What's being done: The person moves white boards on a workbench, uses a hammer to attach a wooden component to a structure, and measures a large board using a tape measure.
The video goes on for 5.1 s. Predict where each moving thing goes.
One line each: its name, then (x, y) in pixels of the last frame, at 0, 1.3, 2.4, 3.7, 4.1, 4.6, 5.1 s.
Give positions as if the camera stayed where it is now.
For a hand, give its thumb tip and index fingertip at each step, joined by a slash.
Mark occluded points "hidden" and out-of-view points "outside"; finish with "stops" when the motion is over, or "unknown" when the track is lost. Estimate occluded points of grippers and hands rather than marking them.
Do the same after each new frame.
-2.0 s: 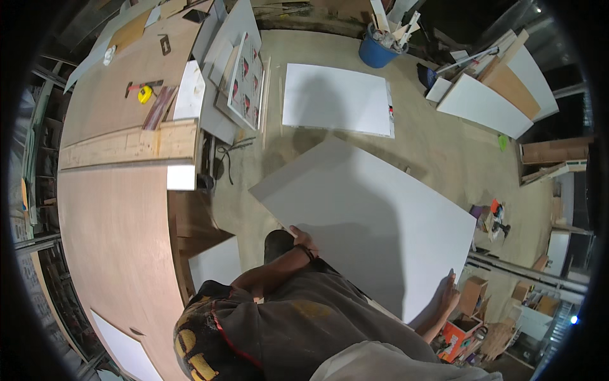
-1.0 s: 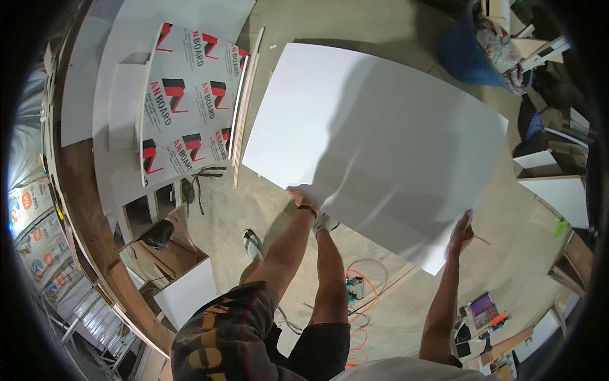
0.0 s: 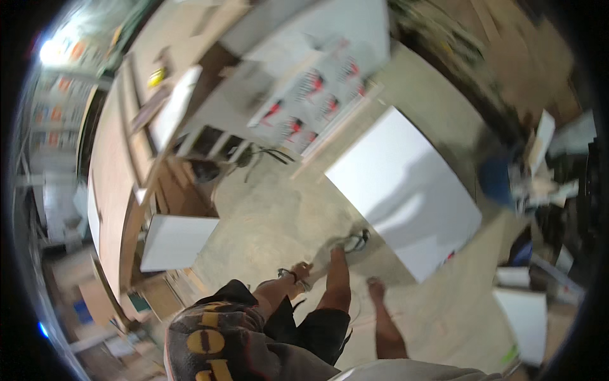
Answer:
white board with plywood back: (93, 214) (93, 214) (101, 228) (118, 276) (135, 304) (133, 338) (162, 341)
left hand: (312, 278)/(309, 269) (186, 321)/(191, 320) (105, 259)/(106, 261) (129, 306)/(131, 311) (141, 330)/(149, 334) (132, 350)/(139, 353) (153, 342)/(160, 345)
right hand: (368, 286)/(370, 282) (193, 271)/(199, 270) (105, 233)/(103, 226) (124, 282)/(123, 274) (138, 306)/(151, 310) (130, 346)/(141, 353) (154, 346)/(162, 354)

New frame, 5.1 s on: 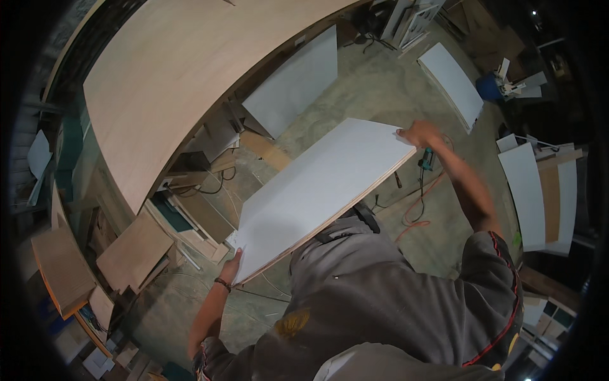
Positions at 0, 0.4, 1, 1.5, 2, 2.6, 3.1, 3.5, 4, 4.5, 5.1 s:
white board with plywood back: (319, 190) (331, 139) (317, 109) (307, 102) (308, 88) (309, 83) stops
left hand: (239, 249)/(240, 262) (262, 178)/(259, 195) (268, 139)/(264, 156) (268, 121)/(262, 130) (292, 76)/(276, 77) (303, 102)/(291, 95) (339, 67)/(334, 75) (401, 18)/(398, 22) outside outside outside
right hand: (399, 132)/(417, 141) (390, 86)/(403, 93) (362, 54)/(366, 56) (347, 42)/(349, 46) (337, 94)/(340, 98) (369, 108)/(371, 115) (384, 118)/(384, 125) (431, 88)/(428, 91) (441, 73)/(439, 76) (453, 75)/(451, 79) (457, 54)/(456, 58)

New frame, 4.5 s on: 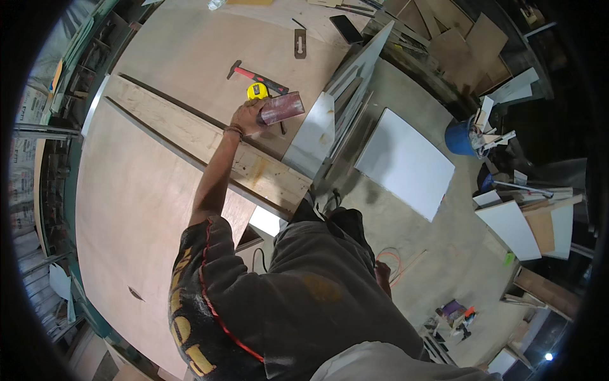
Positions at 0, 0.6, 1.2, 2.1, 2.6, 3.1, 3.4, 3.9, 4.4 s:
T-shaped wooden saw fence: (205, 143) (205, 143) (216, 160) (222, 155) (174, 188) (165, 192) (163, 192) (174, 202) (173, 195)
reddish sanding block: (282, 108) (265, 76) stops
red-handled hammer: (256, 77) (256, 77) (256, 77) (256, 77) (256, 77) (256, 77) (256, 77) (245, 46) (203, 191)
left hand: (266, 127)/(268, 98) (260, 104)/(246, 89) (248, 221)/(259, 222) (247, 219)/(258, 217) (284, 262)/(261, 241) (248, 287)/(246, 266) (261, 280)/(262, 265) (254, 266)/(252, 256) (251, 264)/(253, 260)
right hand: (375, 262)/(374, 260) (390, 219)/(389, 221) (308, 169)/(308, 176) (311, 165)/(311, 161) (274, 246)/(262, 238) (260, 283)/(242, 282) (239, 123)/(237, 116) (256, 51)/(259, 43) (226, 175)/(210, 175)

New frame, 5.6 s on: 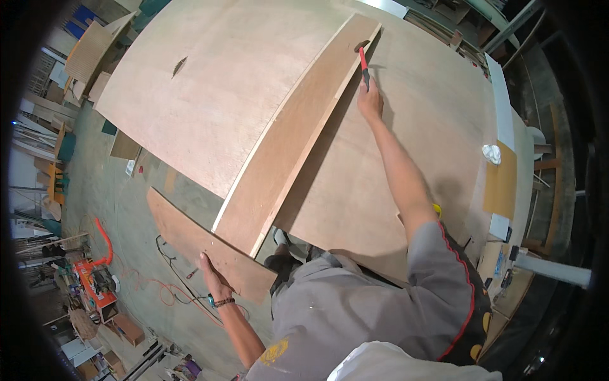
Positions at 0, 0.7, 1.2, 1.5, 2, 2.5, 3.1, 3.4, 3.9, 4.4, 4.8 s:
T-shaped wooden saw fence: (290, 133) (293, 128) (291, 134) (280, 135) (267, 121) (270, 260) (336, 229) (339, 228) (342, 213) (351, 236) (351, 236)
red-handled hammer: (364, 67) (352, 51) (359, 52) (411, 117) (417, 159) stops
left hand: (201, 257)/(208, 248) (201, 260)/(209, 254) (201, 258)/(207, 252) (180, 265)/(185, 259) (152, 247)/(142, 235) (253, 299)/(255, 297) (270, 281)/(286, 270) (271, 276)/(289, 264) (279, 262)/(294, 247) (417, 279)/(436, 279) (417, 273)/(434, 275)
right hand: (361, 82)/(367, 75) (353, 64)/(358, 56) (363, 66)/(367, 59) (403, 139)/(414, 125) (299, 231)/(311, 206) (321, 326)/(319, 303) (346, 285)/(335, 278) (349, 281)/(340, 268) (345, 263)/(335, 254) (354, 277)/(354, 272) (417, 277)/(414, 286)

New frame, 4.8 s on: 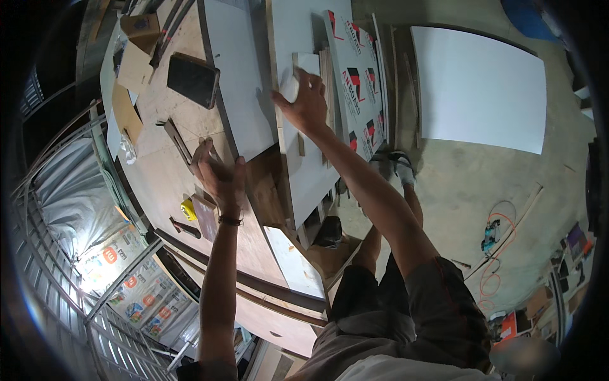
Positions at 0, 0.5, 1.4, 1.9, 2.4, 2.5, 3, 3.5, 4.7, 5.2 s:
yellow tape measure: (188, 210) (188, 210) (188, 210) (188, 210) (187, 197) (187, 201) (212, 349) (359, 373) (316, 354) (297, 349)
left hand: (240, 158)/(210, 141) (244, 160)/(213, 144) (242, 154)/(216, 140) (217, 190)/(201, 186) (193, 195)/(189, 205) (194, 187)/(189, 198) (211, 339)/(208, 337) (356, 371)/(346, 361) (313, 346)/(317, 345) (295, 347)/(299, 346)
right hand: (275, 98)/(302, 72) (276, 101)/(294, 66) (338, 164)/(350, 146) (439, 220)/(444, 215) (480, 223)/(482, 219) (479, 222)/(481, 218) (422, 192)/(426, 187) (342, 365)/(345, 359) (275, 306)/(279, 306) (257, 291)/(260, 292)

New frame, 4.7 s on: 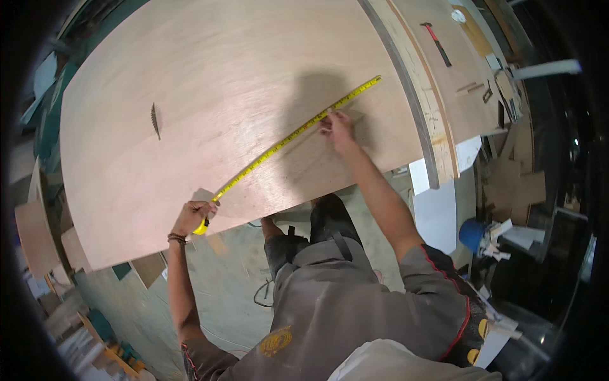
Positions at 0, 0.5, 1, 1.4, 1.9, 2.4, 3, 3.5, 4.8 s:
T-shaped wooden saw fence: (417, 81) (417, 81) (417, 81) (411, 65) (403, 70) (389, 76) (398, 83) (398, 83) (409, 79)
yellow tape measure: (200, 225) (129, 179) (132, 150) (118, 180) (140, 217) (127, 236) (127, 240) (105, 231) (100, 210)
left hand: (213, 204)/(215, 211) (131, 173)/(131, 180) (140, 142)/(137, 147) (121, 176)/(118, 178) (144, 219)/(143, 216) (132, 235)/(130, 234) (134, 227)/(136, 235) (106, 220)/(109, 222) (101, 206)/(99, 211)
right hand: (334, 108)/(330, 113) (342, 78)/(338, 81) (393, 87)/(400, 88) (407, 102)/(420, 102) (397, 108)/(409, 107) (375, 112)/(391, 107) (216, 162)/(215, 167) (216, 135)/(215, 140) (400, 128)/(423, 131)

